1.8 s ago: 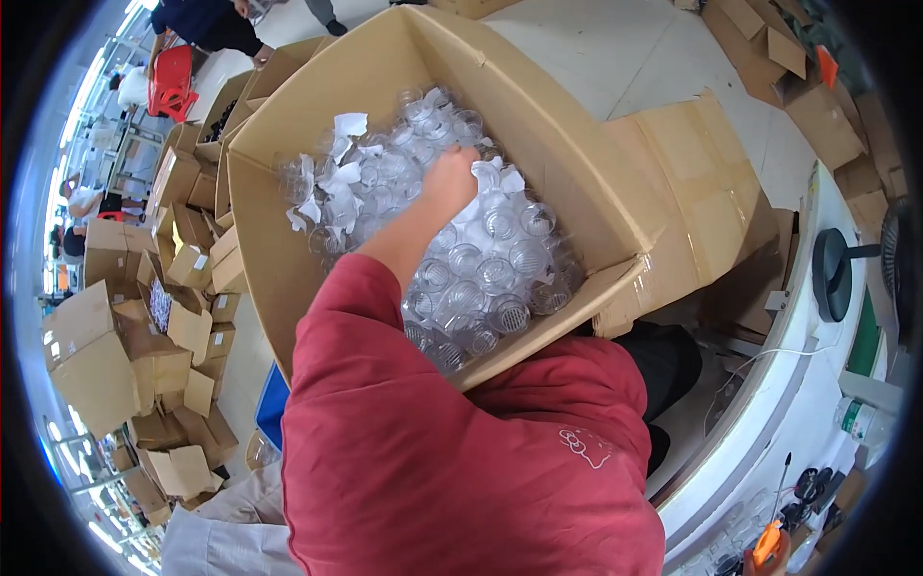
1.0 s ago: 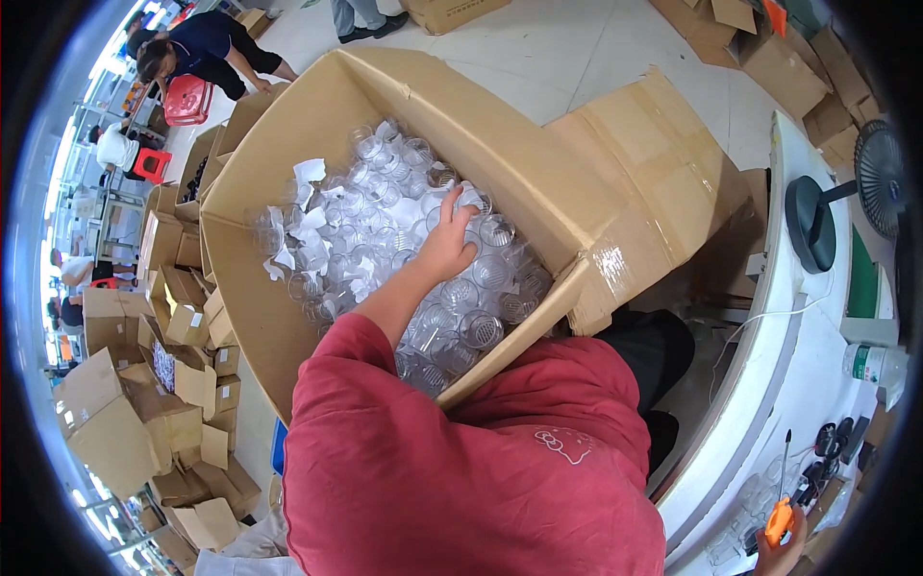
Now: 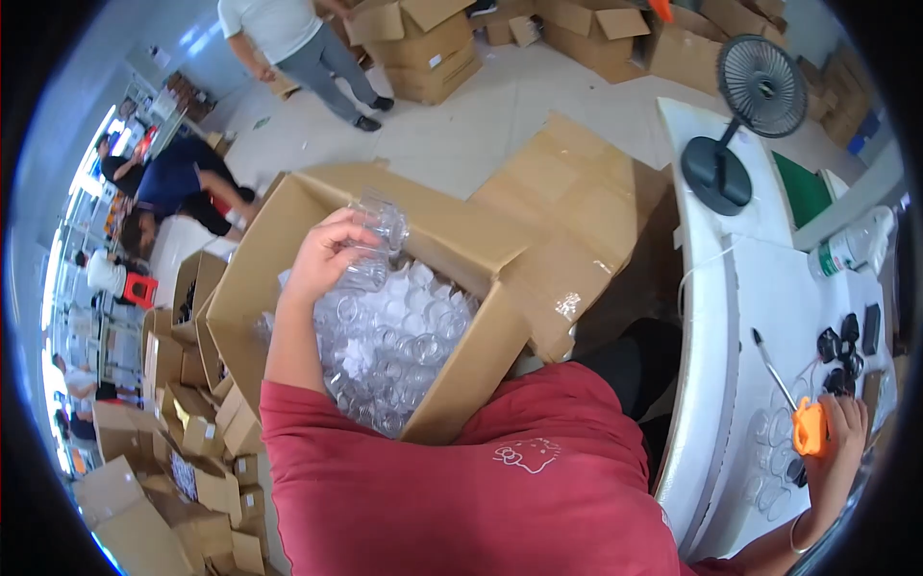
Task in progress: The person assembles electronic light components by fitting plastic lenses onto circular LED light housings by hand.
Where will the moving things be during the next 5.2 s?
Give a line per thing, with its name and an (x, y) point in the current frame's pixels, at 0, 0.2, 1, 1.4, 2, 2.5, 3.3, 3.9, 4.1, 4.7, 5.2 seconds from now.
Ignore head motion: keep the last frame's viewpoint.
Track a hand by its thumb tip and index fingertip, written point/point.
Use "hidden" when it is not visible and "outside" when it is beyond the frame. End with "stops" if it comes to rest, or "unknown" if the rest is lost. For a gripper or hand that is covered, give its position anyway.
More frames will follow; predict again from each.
bunch of clear plastic lens cups: (372, 242) (533, 230) (687, 237) (723, 275) (703, 294) (696, 306) (768, 384) (804, 403) stops
orange air blow gun: (810, 428) (750, 414) (799, 407) (803, 435) (778, 451) (812, 302) (816, 263) stops
black LED housing with wires: hidden hidden hidden hidden hidden hidden (820, 442) (848, 468) (815, 485) (729, 494) (745, 497)
clear plastic lens cup: hidden hidden hidden hidden hidden hidden (773, 348) (797, 375) stops
left hand: (366, 255)/(379, 245) (499, 258)/(522, 252) (670, 223)/(695, 230) (715, 264)/(719, 259) (686, 305)/(702, 299) (684, 292)/(696, 285) (752, 387)/(760, 401) (808, 421)/(832, 414) (791, 470)/(831, 480) (731, 486)/(727, 472) (731, 410)/(756, 366)
right hand: (815, 436)/(830, 401) (764, 417)/(788, 386) (795, 420)/(811, 423) (791, 457)/(811, 441) (787, 458)/(799, 456) (818, 323)/(827, 311) (816, 441)/(810, 466) (844, 462)/(855, 461) (805, 494)/(824, 474) (717, 489)/(732, 478) (753, 492)/(761, 491)

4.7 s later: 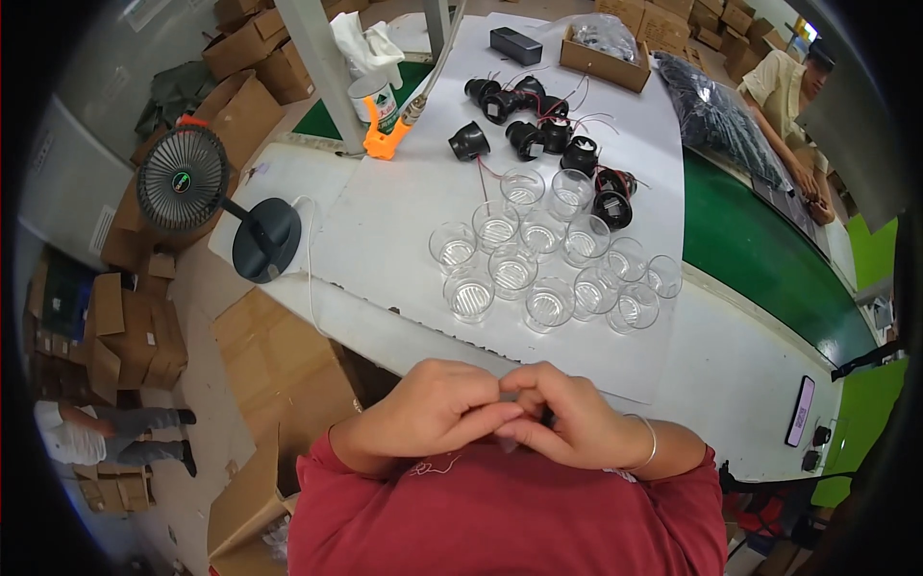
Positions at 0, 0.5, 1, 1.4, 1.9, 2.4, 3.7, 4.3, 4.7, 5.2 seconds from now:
black LED housing with wires: (528, 413) (551, 388) (574, 361) (592, 339) (597, 335) (581, 340) (568, 361) (560, 322) (567, 321) (568, 337)
clear plastic lens cup: (469, 295) (469, 295) (519, 355) (536, 354) (547, 364) (535, 347) (559, 362) (561, 335) (567, 339) (564, 350)
left hand: (514, 414)/(495, 413) (475, 325)/(433, 289) (545, 411)/(522, 318) (535, 387)/(544, 314) (549, 384)/(573, 319) (441, 350)/(517, 321) (551, 428)/(560, 326) (516, 271)/(570, 276) (529, 307)/(558, 269) (597, 395)/(573, 285)
right hand: (505, 433)/(509, 405) (570, 350)/(571, 345) (560, 377)/(559, 363) (565, 375)/(564, 361) (569, 375)/(566, 361) (569, 386)/(591, 270) (590, 333)/(559, 284) (564, 377)/(589, 273) (567, 369)/(592, 276) (577, 382)/(573, 286)

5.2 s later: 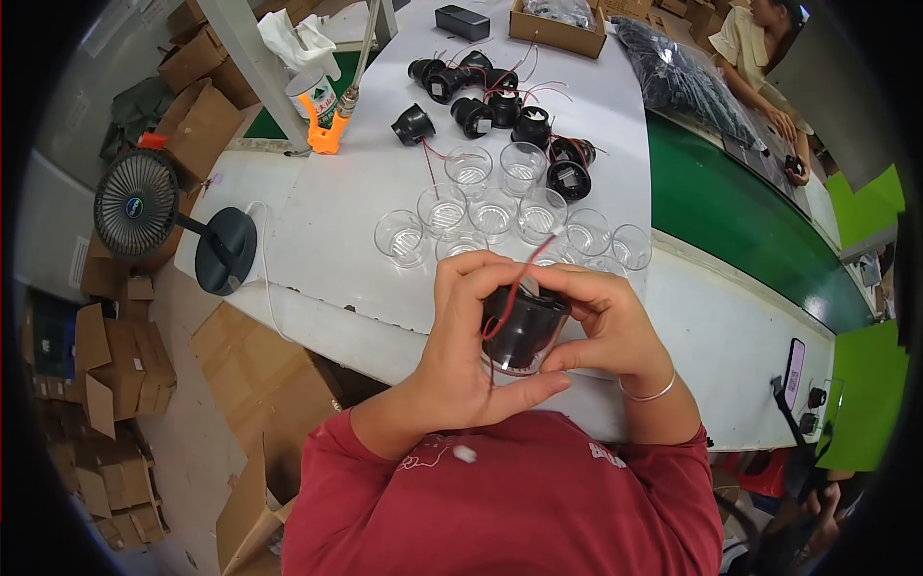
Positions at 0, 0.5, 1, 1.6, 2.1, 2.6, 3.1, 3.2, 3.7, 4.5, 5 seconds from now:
black LED housing with wires: (522, 325) (552, 333) (705, 178) (714, 216) stops
clear plastic lens cup: (518, 340) (545, 347) (703, 181) (713, 219) stops
left hand: (563, 384)/(523, 268) (566, 388)/(541, 292) (409, 137)/(388, 99) (294, 431)/(305, 430) (349, 458)/(352, 463) (377, 544)/(385, 551) (358, 547)/(335, 551) (343, 552)/(326, 545) (338, 559)/(344, 545) (323, 522)/(313, 506) (309, 471)/(341, 477)
right hand: (539, 372)/(526, 268) (564, 385)/(533, 275) (685, 182)/(715, 179) (765, 387)/(758, 371) (620, 491)/(651, 491) (632, 468)/(628, 478) (605, 439)/(606, 455) (601, 437)/(601, 455) (600, 415)/(595, 439) (617, 365)/(599, 401) (593, 399)/(572, 423)

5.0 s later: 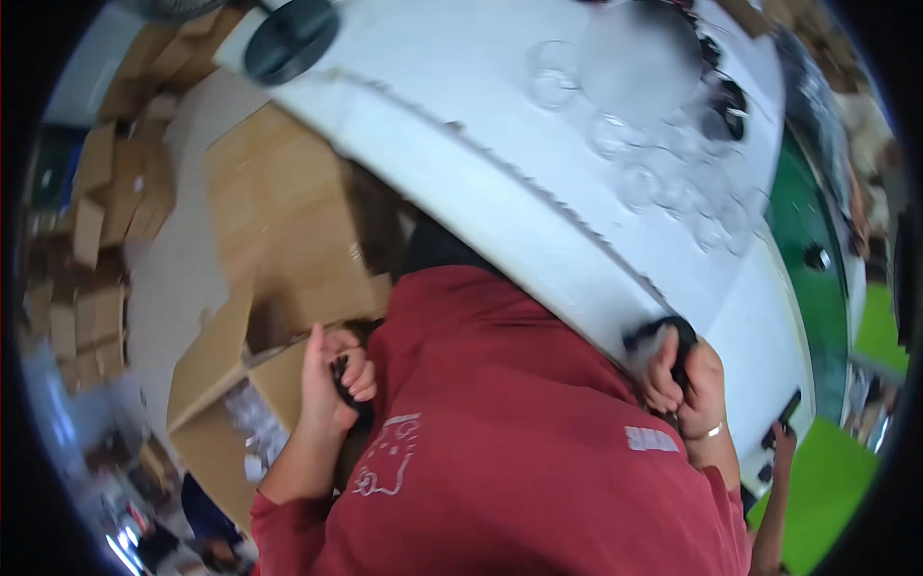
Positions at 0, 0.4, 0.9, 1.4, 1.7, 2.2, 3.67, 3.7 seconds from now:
left hand: (311, 326)/(350, 342) (322, 280)/(370, 316) (401, 311)/(450, 324) (411, 319)/(454, 322) (406, 306)/(445, 316) (391, 284)/(445, 298) (477, 291)/(493, 268) (479, 291)/(495, 268)
right hand: (704, 352)/(659, 367) (564, 335)/(543, 346) (443, 377)/(456, 377) (445, 365)/(462, 373) (440, 366)/(457, 369) (426, 374)/(440, 319) (598, 404)/(602, 411) (597, 406)/(602, 412)

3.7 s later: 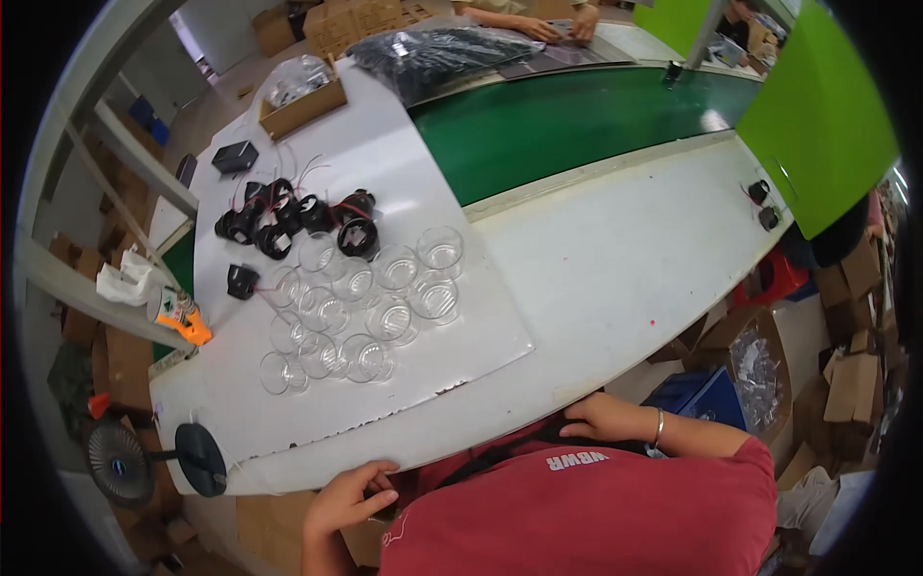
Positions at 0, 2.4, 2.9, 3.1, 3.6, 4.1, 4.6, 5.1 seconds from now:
black LED housing with wires: (242, 282) hidden (294, 472) (295, 468) (284, 477) (316, 438) (442, 433) (425, 418)
black LED housing with wires: (759, 192) (734, 141) (574, 199) (482, 259) (446, 229) (400, 210) (383, 217) (383, 217)
right hand: (566, 437)/(583, 427) (727, 156)/(738, 141) (596, 217)/(571, 179) (530, 218)/(472, 246) (477, 192)/(448, 219) (391, 213)/(408, 172) (449, 457)/(423, 428) (404, 443)/(391, 436)

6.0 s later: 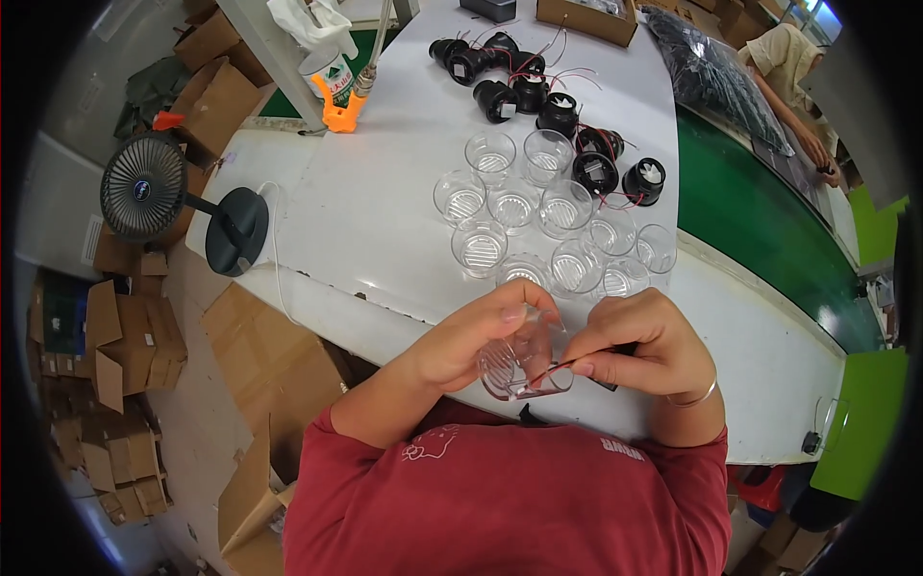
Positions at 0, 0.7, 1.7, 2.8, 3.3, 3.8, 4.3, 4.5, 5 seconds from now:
black LED housing with wires: (613, 363) (573, 376) (550, 377) (539, 373) (569, 338) (525, 336) (526, 327) (535, 349) (528, 349)
clear plastic lens cup: (522, 360) (518, 361) (533, 378) (525, 372) (558, 344) (525, 349) (522, 340) (533, 364) (527, 362)
left hand: (517, 305)/(554, 319) (509, 353)/(546, 315) (429, 400)/(528, 274) (459, 454)/(486, 310) (582, 387)/(559, 284) (465, 353)/(493, 278) (411, 414)/(493, 266) (411, 443)/(498, 277) (492, 410)/(526, 304)
right hand: (579, 364)/(572, 361) (545, 374)/(527, 359) (545, 413)/(538, 322) (569, 392)/(521, 317) (619, 343)/(551, 253) (532, 369)/(556, 287) (527, 362)/(567, 292) (529, 380)/(566, 295) (527, 383)/(561, 320)

